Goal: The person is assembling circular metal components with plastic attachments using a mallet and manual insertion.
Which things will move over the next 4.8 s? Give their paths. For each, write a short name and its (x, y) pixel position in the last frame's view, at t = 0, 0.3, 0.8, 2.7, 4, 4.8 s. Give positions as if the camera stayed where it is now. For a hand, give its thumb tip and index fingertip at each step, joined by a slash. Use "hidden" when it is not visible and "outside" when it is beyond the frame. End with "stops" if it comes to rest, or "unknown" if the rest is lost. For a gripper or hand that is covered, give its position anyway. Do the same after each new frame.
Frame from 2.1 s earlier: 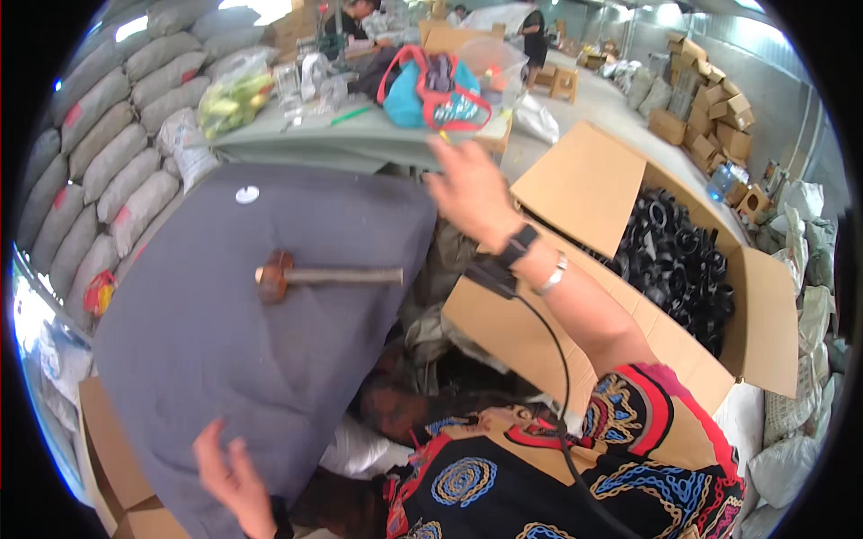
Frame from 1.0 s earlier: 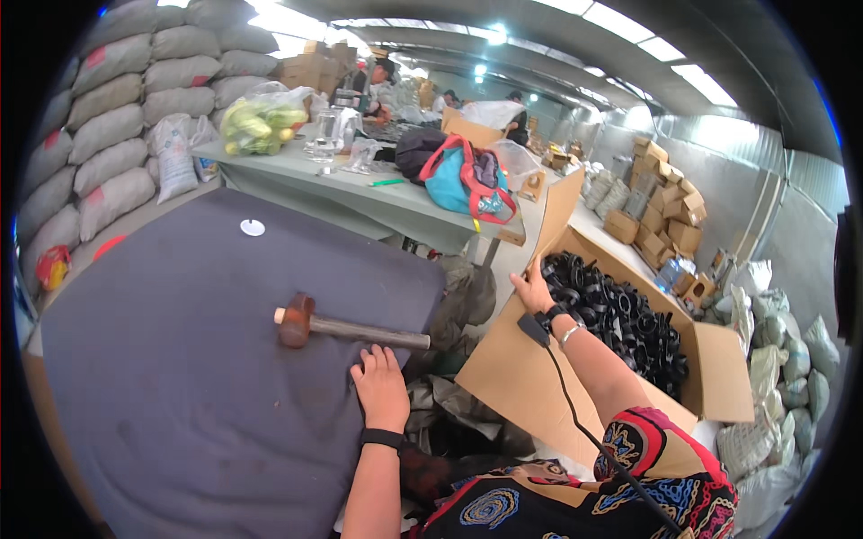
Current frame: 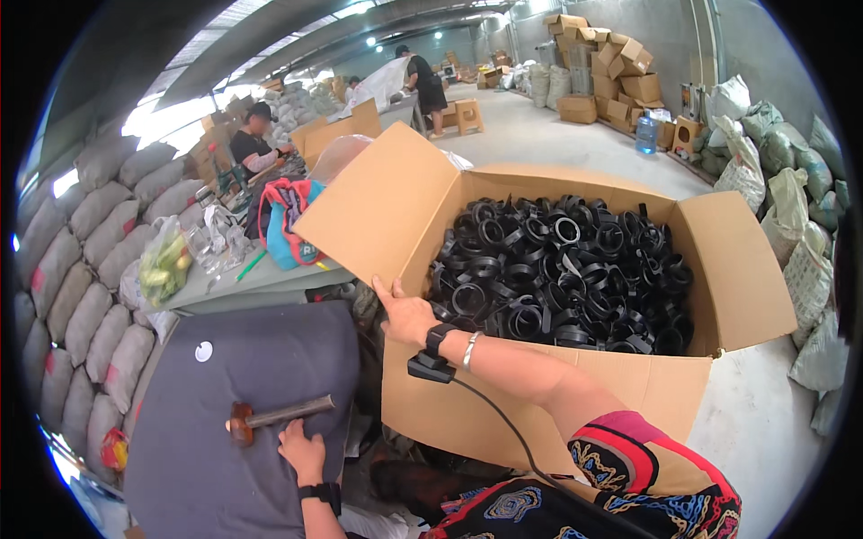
large cardboard box's flap: (378, 205) (391, 201) (388, 202) (426, 253) stops
bunch of black plastic rings: hidden hidden hidden (559, 327) (546, 347) (557, 328)
left hand: (316, 432)/(304, 415) (410, 298)/(411, 276) (409, 283)/(393, 263) (512, 335)/(524, 301) (511, 343)/(523, 324) (526, 296)/(531, 289)
right hand: (390, 326)/(379, 276) (386, 332)/(382, 309) (500, 315)/(499, 294) (597, 360)/(594, 321) (577, 366)/(571, 325) (576, 316)/(569, 298)

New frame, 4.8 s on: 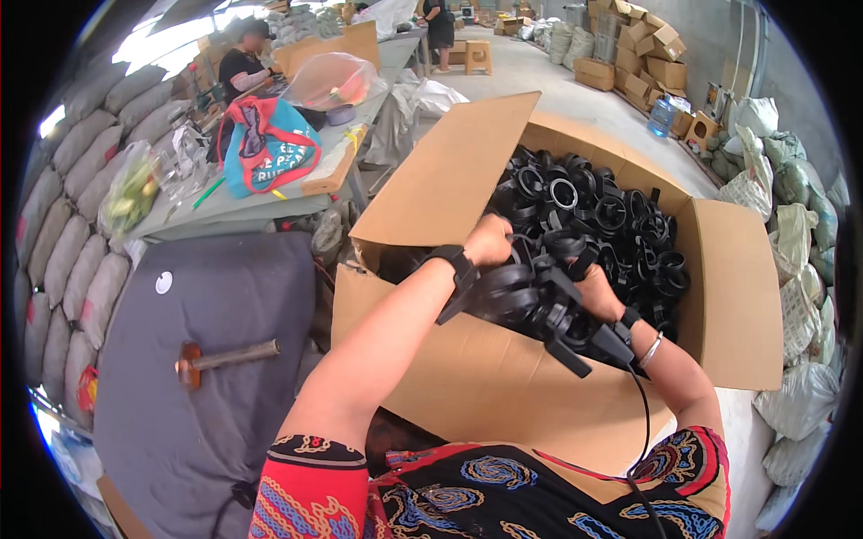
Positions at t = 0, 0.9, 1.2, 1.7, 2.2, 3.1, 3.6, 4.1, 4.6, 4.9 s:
bunch of black plastic rings: (533, 296) (564, 119) (554, 45) (165, 147) (119, 398) (147, 440) (163, 401) (164, 403) (159, 370) (157, 377)
left hand: (503, 254)/(511, 247) (525, 83)/(527, 95) (498, 35)/(497, 28) (84, 204)/(87, 180) (99, 418)/(95, 410) (138, 472)/(110, 457) (136, 405)/(118, 395) (140, 399)/(126, 390) (131, 393)/(133, 395) (111, 385)/(112, 383)
right hand: (556, 288)/(552, 266) (618, 108)/(613, 102) (610, 36)/(594, 29) (226, 163)/(224, 161) (107, 368)/(101, 361) (126, 414)/(114, 379) (138, 363)/(125, 354) (141, 400)/(120, 381) (189, 422)/(171, 418) (171, 314)/(155, 288)

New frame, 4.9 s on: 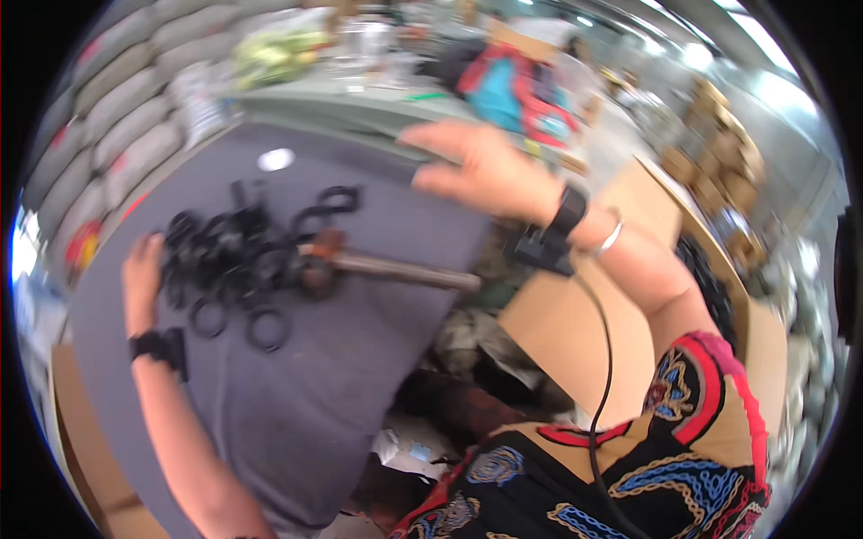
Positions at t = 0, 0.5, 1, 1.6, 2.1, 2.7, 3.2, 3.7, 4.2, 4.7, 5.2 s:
large cardboard box's flap: (638, 202) (638, 202) (616, 171) (593, 136) (610, 147) (633, 216) stops
bunch of black plastic rings: hidden hidden hidden (626, 265) (626, 265) (629, 273) (634, 288) (638, 306) (659, 312) (735, 233) (683, 105)
left hand: (155, 238)/(152, 238) (658, 233)/(653, 224) (625, 219)/(616, 182) (601, 193)/(576, 182) (604, 209)/(576, 199) (612, 227)/(574, 215) (631, 267)/(601, 243) (630, 302)/(629, 266) (647, 308)/(655, 281) (736, 246)/(742, 213) (700, 81)/(687, 35)
right hand: (422, 181)/(404, 140) (680, 303)/(673, 304) (672, 236)/(670, 211) (657, 279)/(673, 262) (646, 284)/(653, 272) (659, 286)/(651, 267) (648, 299)/(645, 270) (635, 296)/(636, 258) (654, 295)/(651, 277) (737, 231)/(732, 204) (680, 36)/(662, 16)

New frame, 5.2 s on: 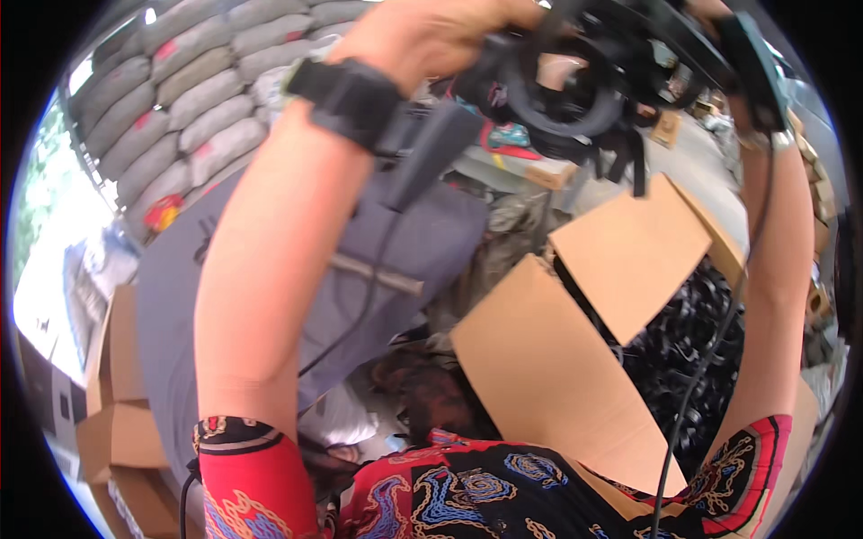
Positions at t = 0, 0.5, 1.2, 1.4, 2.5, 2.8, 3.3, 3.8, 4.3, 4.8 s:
bunch of black plastic rings: (593, 74) (251, 195) (257, 243) (250, 246) (246, 233) stops
small white paper label: hidden hidden (250, 218) (250, 218) (256, 213) (251, 221) (310, 271) (437, 286) (597, 246) (641, 266)
left hand: (560, 25)/outside (231, 203)/(223, 169) (224, 247)/(218, 230) (211, 258)/(201, 243) (242, 318)/(229, 294) (242, 319)/(232, 299) (322, 305)/(331, 286) (407, 316)/(420, 305) (470, 328)/(478, 323) (514, 336)/(518, 332)
right hand: outside (235, 183)/(238, 166) (260, 218)/(254, 194) (257, 209)/(257, 191) (264, 199)/(262, 197) (262, 213)/(256, 213) (325, 247)/(322, 237) (440, 260)/(434, 256) (591, 227)/(587, 219) (638, 237)/(639, 220)

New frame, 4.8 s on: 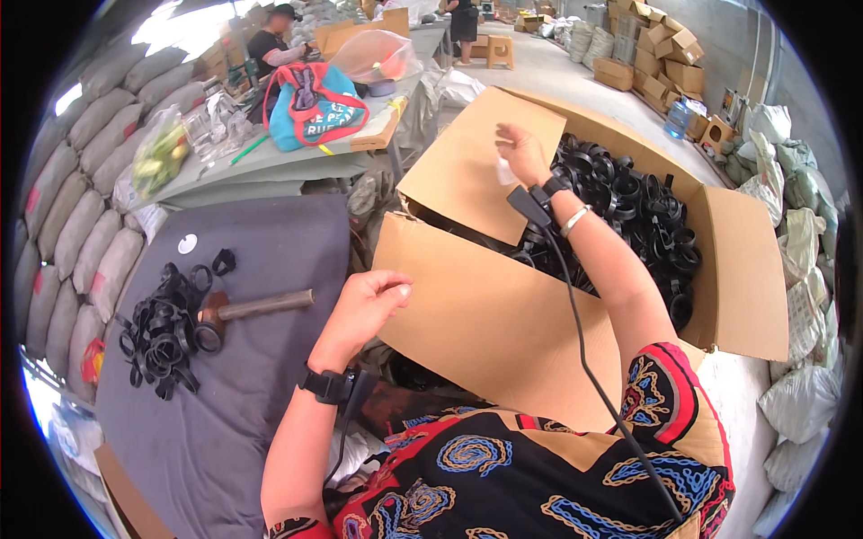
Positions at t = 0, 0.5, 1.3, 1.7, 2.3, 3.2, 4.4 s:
small white paper label: (504, 170) (535, 171) stops
small handful of black plastic rings: hidden hidden (585, 266) (587, 265) (525, 127) (145, 323) (157, 314)
left hand: (408, 288)/(413, 284) (454, 267)/(458, 260) (387, 315)/(392, 306) (349, 327)/(358, 318) (258, 384)/(262, 373) (244, 462)/(226, 461) unknown
right hand: (495, 148)/(488, 133) (612, 254)/(619, 239) (593, 281)/(581, 252) (601, 276)/(587, 251) (523, 168)/(497, 120) (155, 332)/(136, 298) (325, 422)/(349, 429)

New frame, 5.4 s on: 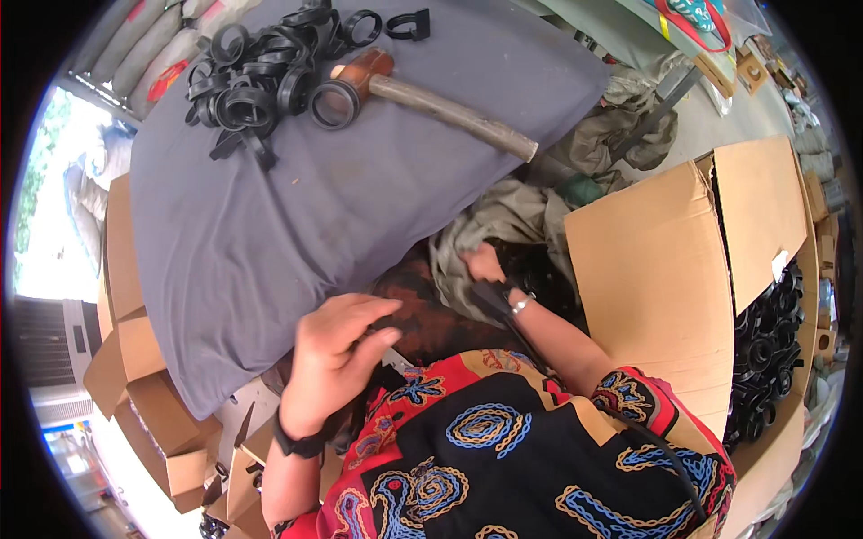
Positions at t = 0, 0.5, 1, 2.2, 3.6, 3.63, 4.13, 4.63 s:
grey-green woven sack: (506, 245) (522, 205) (517, 246) (572, 247) stops
left hand: (395, 332)/(392, 307) (514, 257)/(519, 254) (490, 259)/(484, 254) (490, 288)/(486, 278) (503, 266)/(492, 259) (503, 267)/(493, 260) (516, 265)/(509, 259) (520, 256)/(516, 250)
right hand: (457, 255)/(458, 251) (456, 250)/(453, 242) (533, 282)/(528, 275) (503, 260)/(497, 258) (501, 272)/(494, 273) (502, 273)/(494, 273) (508, 295)/(503, 298) (513, 307)/(519, 309)

